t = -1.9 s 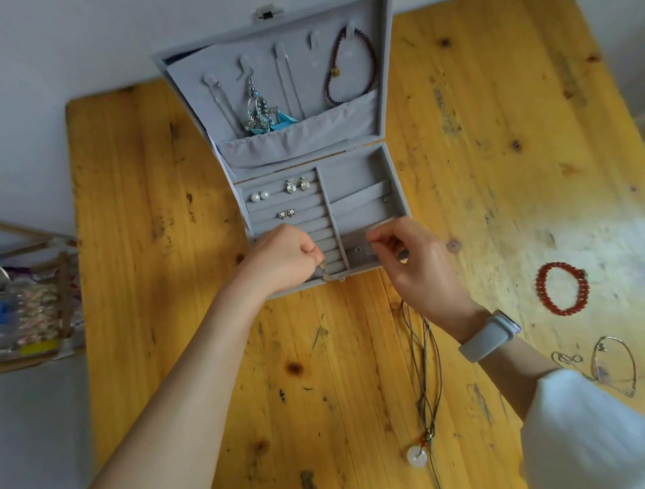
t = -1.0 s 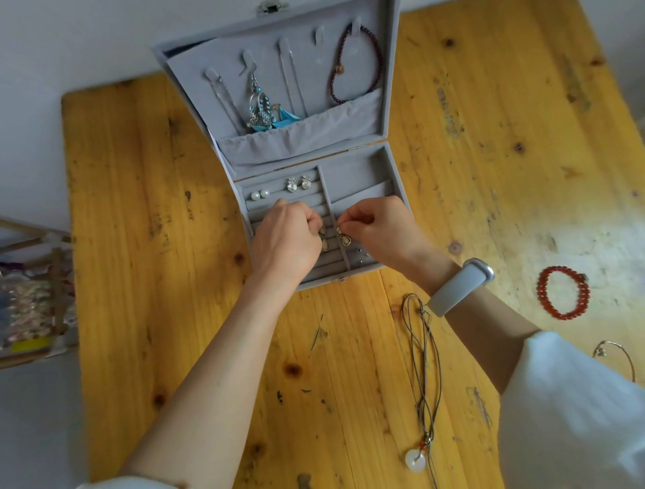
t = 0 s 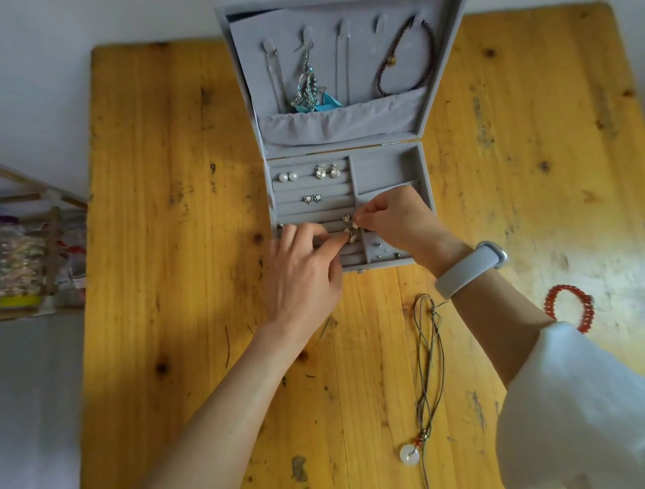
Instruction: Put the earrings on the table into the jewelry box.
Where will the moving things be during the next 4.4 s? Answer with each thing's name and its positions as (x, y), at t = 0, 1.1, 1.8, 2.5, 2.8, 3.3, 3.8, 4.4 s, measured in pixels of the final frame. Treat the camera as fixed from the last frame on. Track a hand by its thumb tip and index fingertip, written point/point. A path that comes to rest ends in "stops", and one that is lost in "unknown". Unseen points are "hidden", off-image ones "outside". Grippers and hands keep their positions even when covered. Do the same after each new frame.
left hand: (331, 251)/(342, 232) (333, 247)/(337, 223) (334, 242)/(339, 218) (276, 469)/(272, 432) outside outside outside outside
right hand: (357, 217)/(355, 225) (358, 211)/(347, 216) (374, 232)/(362, 216) (366, 464)/(346, 431) outside outside outside outside

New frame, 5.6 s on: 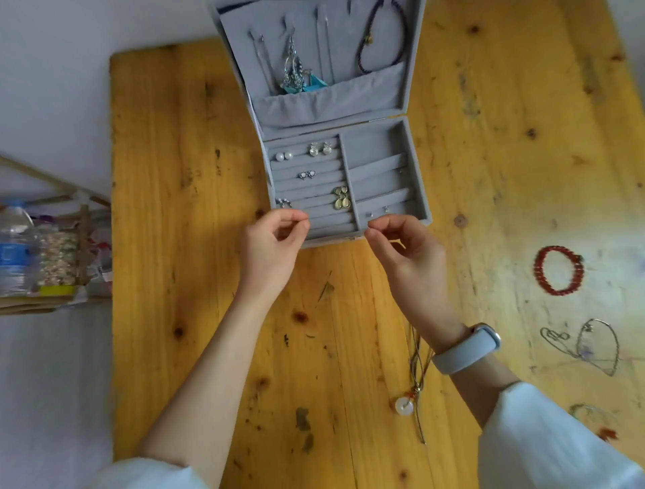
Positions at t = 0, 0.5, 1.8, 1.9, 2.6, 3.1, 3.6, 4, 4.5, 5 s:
tiny silver stud earring: (367, 228) (361, 225) (316, 216) stops
small dark stud earring: outside outside outside outside outside outside outside outside (275, 465) (288, 310)
small dark stud earring: hidden hidden hidden hidden hidden hidden hidden hidden (416, 487) (389, 332)
left hand: (307, 222)/(310, 215) (311, 212)/(311, 207) (305, 219)/(307, 214) (304, 220)/(308, 213) (305, 235)/(300, 219) (306, 437)/(303, 412) outside outside (270, 461)/(266, 472) (283, 312)/(283, 301)
right hand: (367, 229)/(368, 226) (362, 226)/(364, 221) (323, 205)/(329, 212) (322, 206)/(327, 213) (328, 220)/(323, 205) (389, 414)/(375, 397) outside outside outside/(413, 486) (400, 341)/(388, 328)

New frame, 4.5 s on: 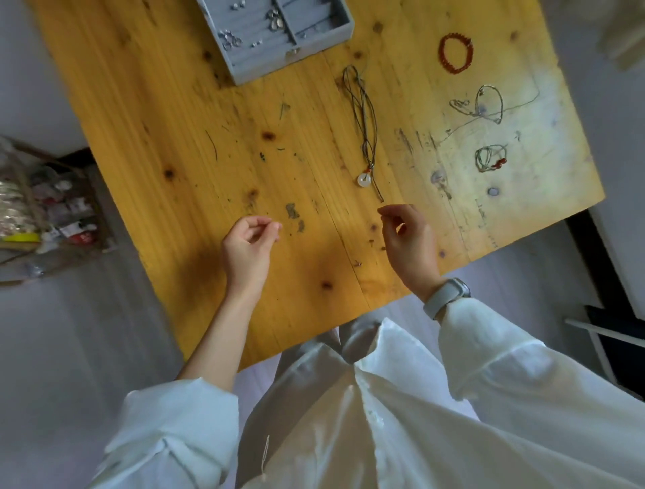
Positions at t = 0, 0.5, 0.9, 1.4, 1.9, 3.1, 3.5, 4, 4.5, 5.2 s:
small dark stud earring: (278, 225) (255, 99) (235, 51) (235, 55) (233, 44) (239, 57) (241, 58) (237, 61) stops
small dark stud earring: (380, 210) (337, 102) (287, 48) (273, 39) (276, 38) (277, 40) (277, 39) (273, 41) (244, 57) (238, 64)
left hand: (274, 223)/(272, 222) (251, 105)/(249, 94) (234, 62)/(234, 54) (233, 63)/(233, 55) (229, 47)/(230, 47) (233, 60)/(240, 44) (230, 66)/(236, 53) (234, 71)/(237, 62) (228, 72)/(231, 63) (224, 90)/(223, 83)
right hand: (388, 218)/(378, 211) (346, 103)/(335, 99) (297, 47)/(285, 41) (279, 37)/(273, 31) (279, 37)/(274, 29) (281, 39)/(276, 33) (282, 38)/(276, 33) (279, 41)/(274, 36) (249, 53)/(247, 52) (242, 54)/(241, 65)

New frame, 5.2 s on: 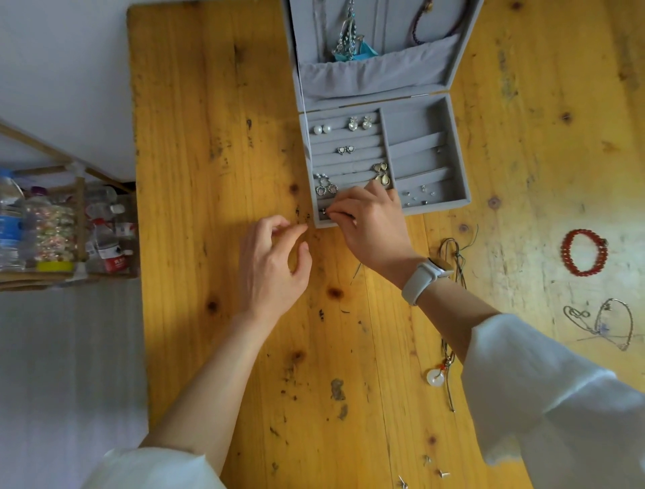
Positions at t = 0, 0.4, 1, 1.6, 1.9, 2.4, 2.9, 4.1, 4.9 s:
silver stud earring: (403, 483) (403, 483) (403, 483) (405, 484) (394, 468) (384, 454) (361, 434) (340, 204) (337, 205)
silver stud earring: hidden hidden hidden hidden hidden hidden hidden (394, 217) (369, 205)
left hand: (303, 240)/(304, 226) (341, 338)/(341, 319) (380, 471)/(379, 449) (404, 487)/(401, 476) (385, 466)/(395, 466) (375, 454)/(384, 448) (355, 440)/(358, 423) (339, 200)/(338, 192) (332, 200)/(335, 190)
right hand: (334, 207)/(329, 213) (403, 287)/(389, 273) outside/(462, 484) outside outside outside/(473, 474) (411, 434)/(407, 433) (399, 218)/(400, 215) (382, 202)/(370, 198)

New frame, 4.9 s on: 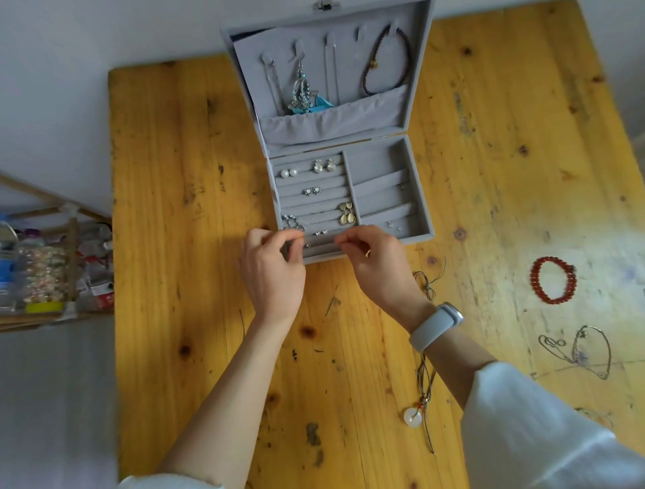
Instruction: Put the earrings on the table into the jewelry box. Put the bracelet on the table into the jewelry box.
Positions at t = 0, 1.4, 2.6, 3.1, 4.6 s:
silver stud earring: (336, 243) (315, 245) stops
red beaded bracelet: (553, 280) (553, 280) (553, 280) (553, 280) (409, 178)
left hand: (299, 240)/(302, 230) (302, 261)/(306, 245) (370, 389)/(368, 360) (518, 355)/(503, 325) (381, 181)/(385, 174)
right hand: (346, 241)/(335, 237) (330, 247)/(321, 243) (454, 405)/(440, 371) (618, 370)/(603, 352) (438, 168)/(432, 164)

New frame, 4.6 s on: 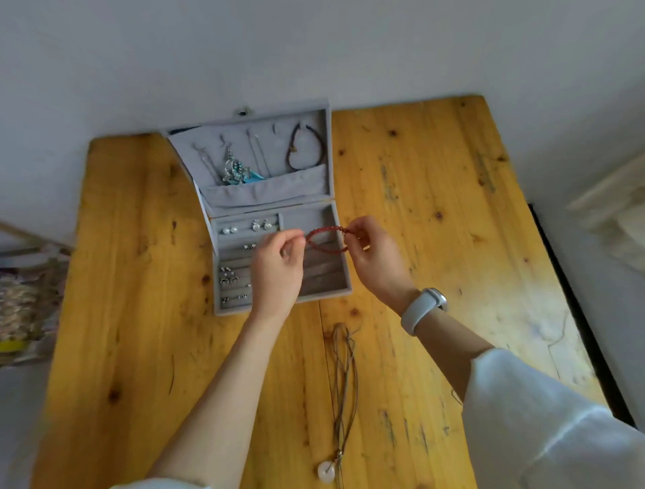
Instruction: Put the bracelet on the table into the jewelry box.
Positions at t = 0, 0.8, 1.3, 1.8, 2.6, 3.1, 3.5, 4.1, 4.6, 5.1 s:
red beaded bracelet: (329, 239) (311, 217) (304, 227) stops
thin chain bracelet: (461, 397) (461, 397) (461, 397) (461, 397) hidden hidden hidden (469, 405) (457, 394) (336, 259)
thin metal bangle bracelet: (501, 398) (501, 398) (501, 398) (501, 398) (501, 398) (501, 398) (499, 397) (495, 397) (512, 393) (393, 291)
left hand: (300, 242)/(305, 235) (294, 249)/(301, 245) (297, 269)/(293, 257) (300, 272)/(298, 269) (350, 336)/(353, 316) (383, 387)/(377, 356) (367, 373)/(361, 348) (463, 423)/(471, 404) (451, 383)/(453, 386) (332, 257)/(339, 250)
right hand: (347, 232)/(344, 229) (328, 208)/(321, 204) (325, 216)/(321, 210) (337, 265)/(342, 264) (410, 317)/(394, 309) (386, 300)/(380, 297) (376, 277)/(363, 262) (506, 433)/(505, 413) (526, 408)/(520, 407) (401, 283)/(392, 278)

